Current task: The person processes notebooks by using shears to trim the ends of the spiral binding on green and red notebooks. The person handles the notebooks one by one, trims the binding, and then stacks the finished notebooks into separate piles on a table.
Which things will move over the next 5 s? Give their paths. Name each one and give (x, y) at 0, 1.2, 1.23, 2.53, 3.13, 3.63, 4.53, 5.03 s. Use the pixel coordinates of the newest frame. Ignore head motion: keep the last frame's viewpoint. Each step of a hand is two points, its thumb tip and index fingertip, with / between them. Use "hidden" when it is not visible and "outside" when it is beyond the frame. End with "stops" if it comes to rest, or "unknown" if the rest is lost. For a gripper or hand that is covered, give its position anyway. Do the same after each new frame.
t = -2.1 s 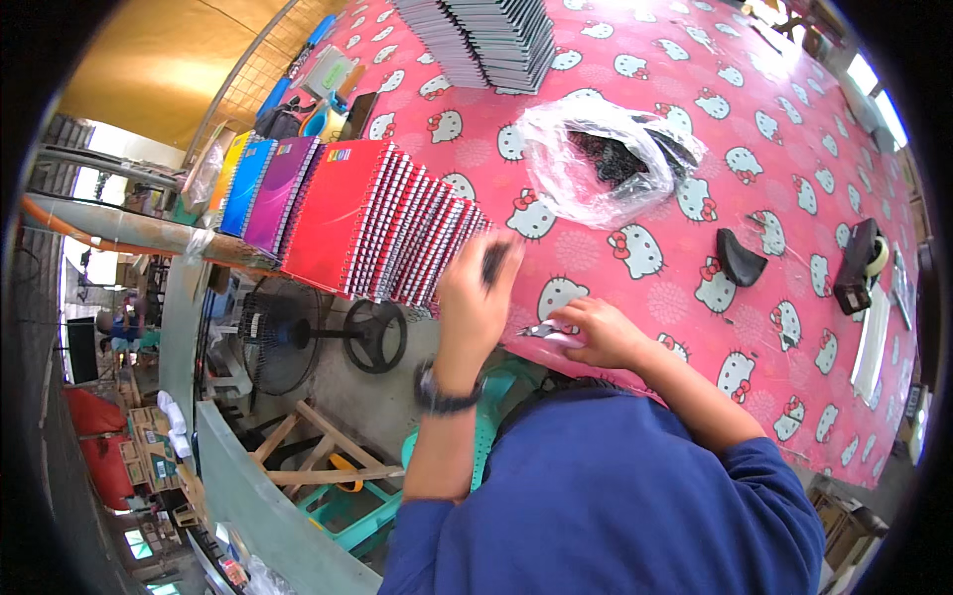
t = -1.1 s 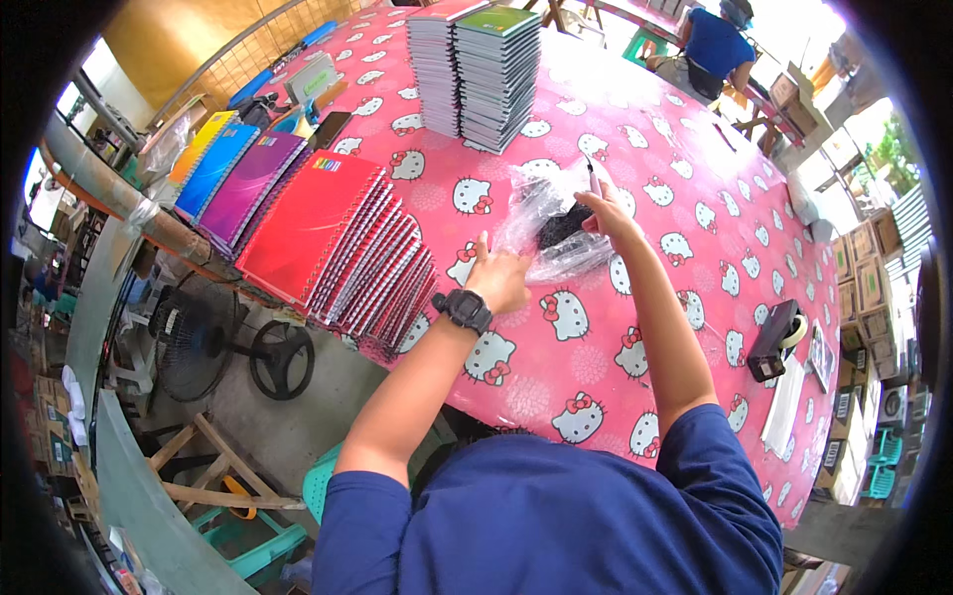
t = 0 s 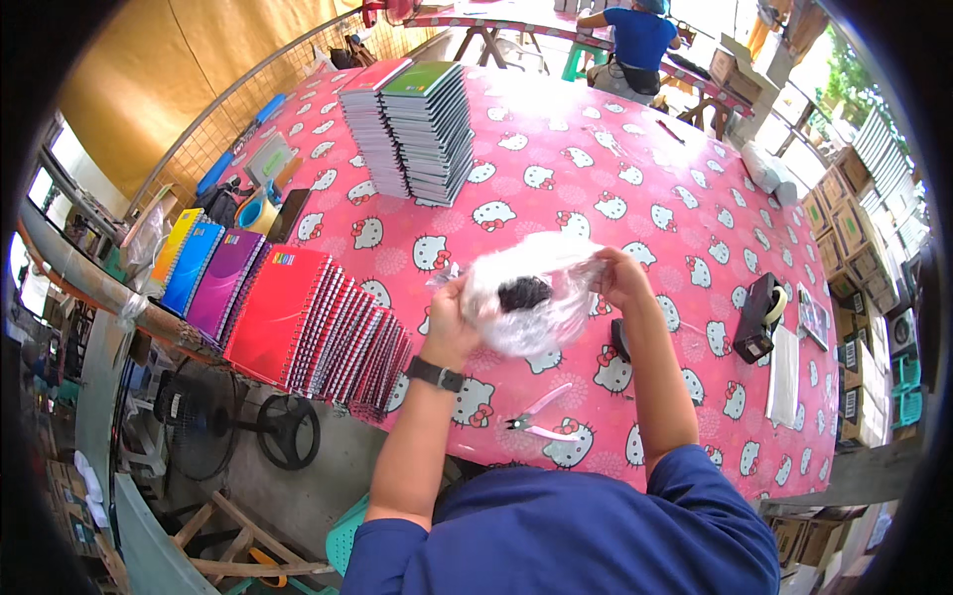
pink-handled cutting pliers: (536, 421) (536, 421) (536, 421) (536, 421) (432, 396) (386, 395) stops
clear plastic bag of black wire clippings: (529, 293) (533, 342) (533, 336) (513, 275) stops
left hand: (456, 272)/(485, 266) (508, 387)/(509, 310) (508, 377)/(508, 304) (470, 433)/(468, 410) (359, 404)/(335, 394) stops
right hand: (597, 249)/(583, 252) (549, 395)/(540, 329) (545, 384)/(540, 320) (547, 418)/(530, 378) (448, 413)/(443, 392) (406, 402)/(400, 372) (400, 401)/(404, 378) (409, 399)/(405, 370)

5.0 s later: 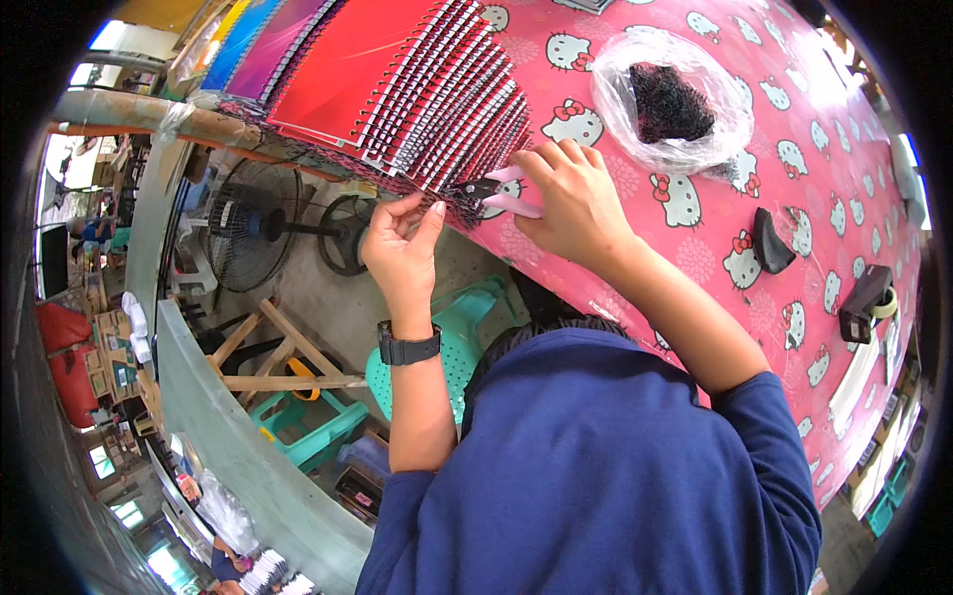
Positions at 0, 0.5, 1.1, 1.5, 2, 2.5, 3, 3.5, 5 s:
pink-handled cutting pliers: (494, 190) (493, 195) (490, 193) (502, 195) (496, 201) (500, 203) (498, 204) (549, 218) (519, 204)
left hand: (438, 205)/(419, 197) (442, 204)/(422, 195) (442, 207)/(421, 197) (444, 205)/(423, 197) (455, 204)/(429, 199) (452, 203)/(431, 202) (456, 204)/(430, 203) (445, 214)/(426, 213) (471, 218)/(452, 207)
right hand: (516, 208)/(520, 170) (514, 215)/(513, 181) (515, 207)/(516, 167) (519, 212)/(526, 179) (522, 216)/(532, 184) (522, 223)/(527, 192) (515, 222)/(525, 194) (568, 239)/(572, 219) (540, 222)/(542, 183)

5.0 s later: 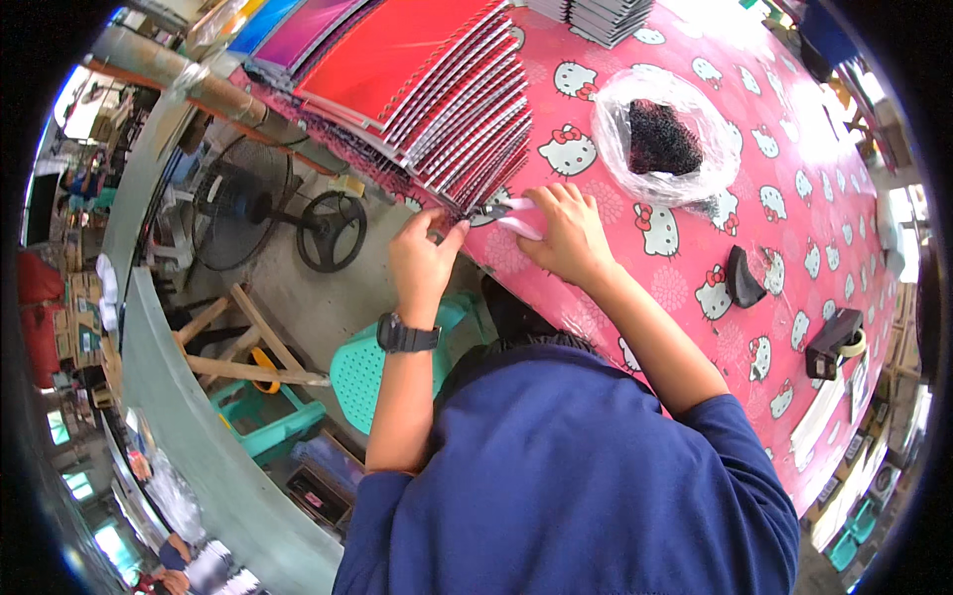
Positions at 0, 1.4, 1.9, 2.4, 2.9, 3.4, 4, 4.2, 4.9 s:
pink-handled cutting pliers: (508, 216) (491, 213) (496, 212) (497, 216) (492, 222) (545, 236) (522, 240) (492, 223) (493, 217)
left hand: (460, 224)/(443, 211) (453, 216)/(435, 211) (452, 216)/(435, 212) (452, 216)/(432, 210) (449, 219)/(432, 211) (446, 218)/(439, 214) (448, 222)/(438, 217) (450, 223)/(437, 216) (425, 227)/(410, 221)
right hand: (525, 236)/(532, 199) (506, 228)/(520, 199) (512, 226)/(520, 195) (509, 235)/(519, 204) (506, 234)/(517, 216) (551, 256)/(554, 248) (536, 265)/(544, 236) (512, 247)/(519, 209) (506, 231)/(514, 209)

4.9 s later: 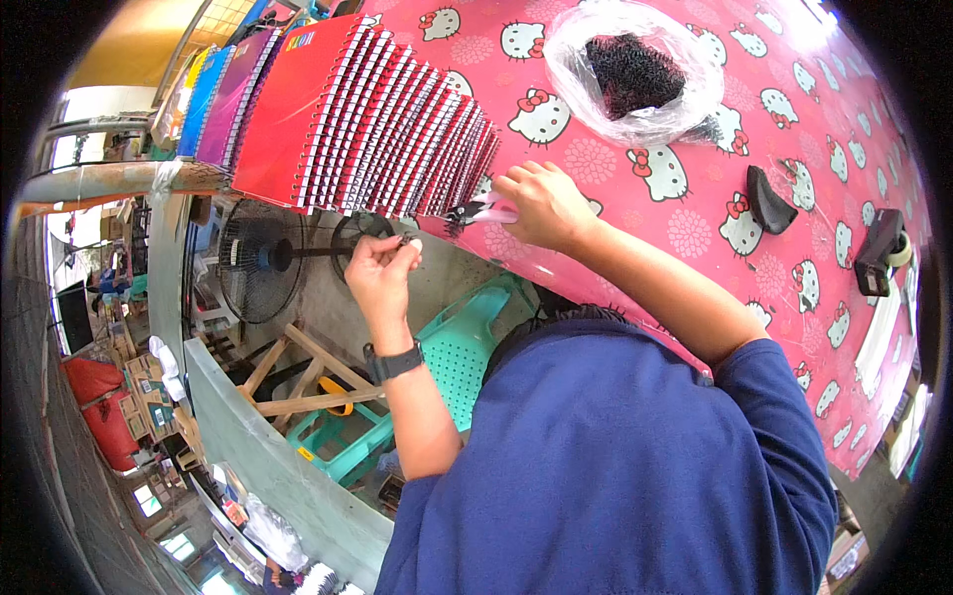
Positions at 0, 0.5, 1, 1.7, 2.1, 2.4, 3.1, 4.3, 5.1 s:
pink-handled cutting pliers: (485, 210) (540, 262) (521, 243) (502, 201) (503, 197) (508, 196) (501, 207) (488, 213) (488, 216)
left hand: (419, 242)/(403, 241) (614, 80)/(604, 49) outside (463, 218)/(449, 215) (462, 215)/(448, 209) (463, 217)/(451, 212) (459, 220)/(445, 213) stops
right hand: (503, 219)/(503, 195) (530, 269)/(532, 233) (534, 256)/(539, 232) (525, 220)/(517, 182) (514, 213)/(518, 184) (523, 216)/(523, 187) (515, 223)/(518, 192) (511, 227)/(516, 207) (509, 223)/(511, 205)

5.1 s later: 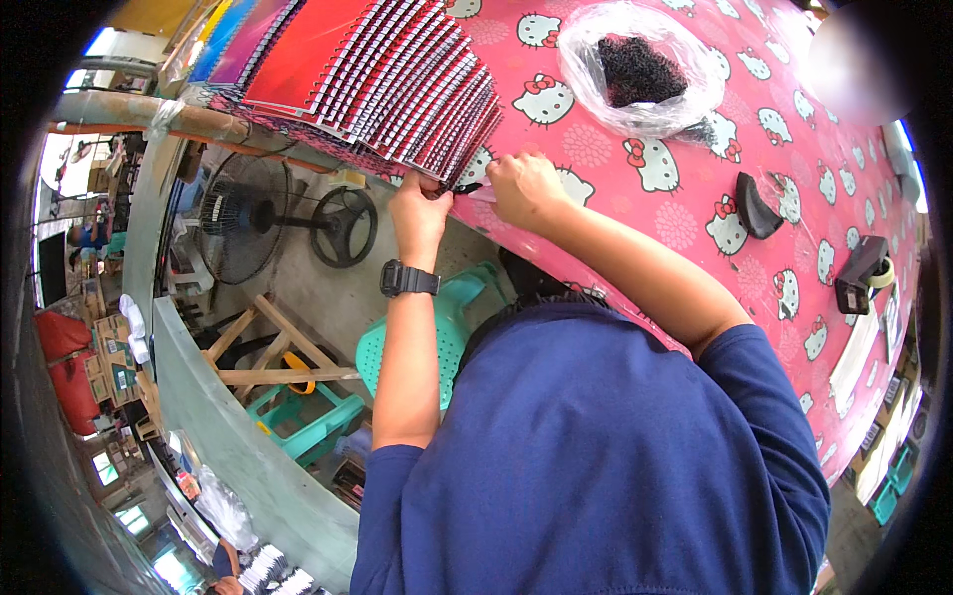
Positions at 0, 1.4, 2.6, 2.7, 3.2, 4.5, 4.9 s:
pink-handled cutting pliers: (479, 189) (568, 196) (396, 131) (396, 132) (455, 103) (410, 144) (392, 150)
left hand: (449, 190)/(434, 183) (620, 74)/(615, 53) (313, 134)/(303, 98) (313, 134)/(304, 99) (391, 54)/outside (412, 14)/outside (424, 12)/(422, 3)
right hand: (499, 198)/(503, 181) (570, 214)/(580, 177) (435, 161)/(395, 96) (434, 164)/(395, 100) (461, 153)/(453, 83) (448, 182)/(413, 116) (423, 181)/(384, 118)

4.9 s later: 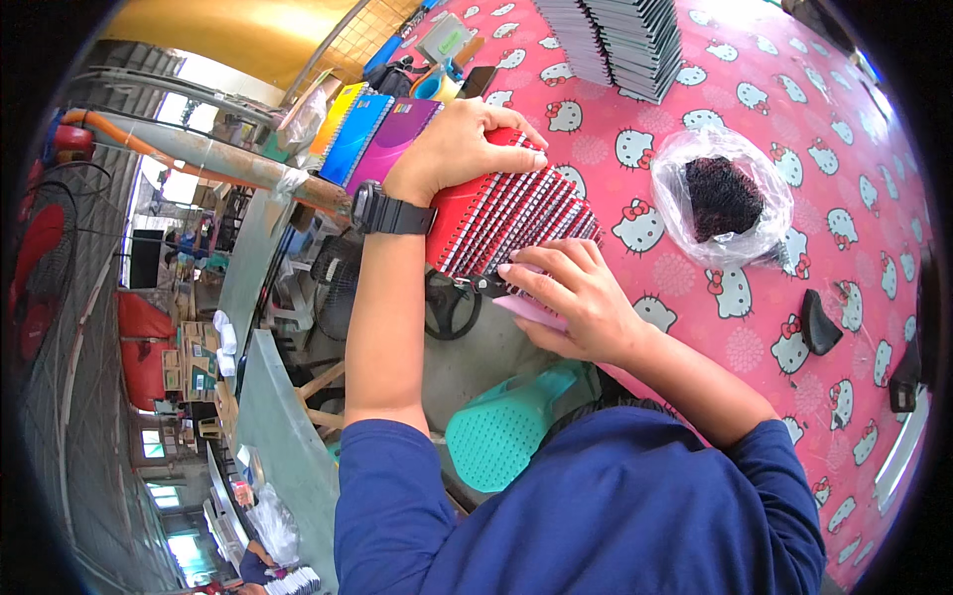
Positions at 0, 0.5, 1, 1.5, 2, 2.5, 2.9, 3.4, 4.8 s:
pink-handled cutting pliers: (511, 296) (519, 295) (513, 289) (515, 303) (523, 311) (521, 303) (527, 310) (527, 299) (533, 306)
right hand: (533, 320)/(507, 271) (534, 321)/(519, 272) (530, 316)/(514, 297) (536, 327)/(516, 282) (536, 337)/(520, 296) (534, 321)/(523, 284) (537, 341)/(529, 300) (548, 320)/(530, 283) (539, 323)/(532, 294)

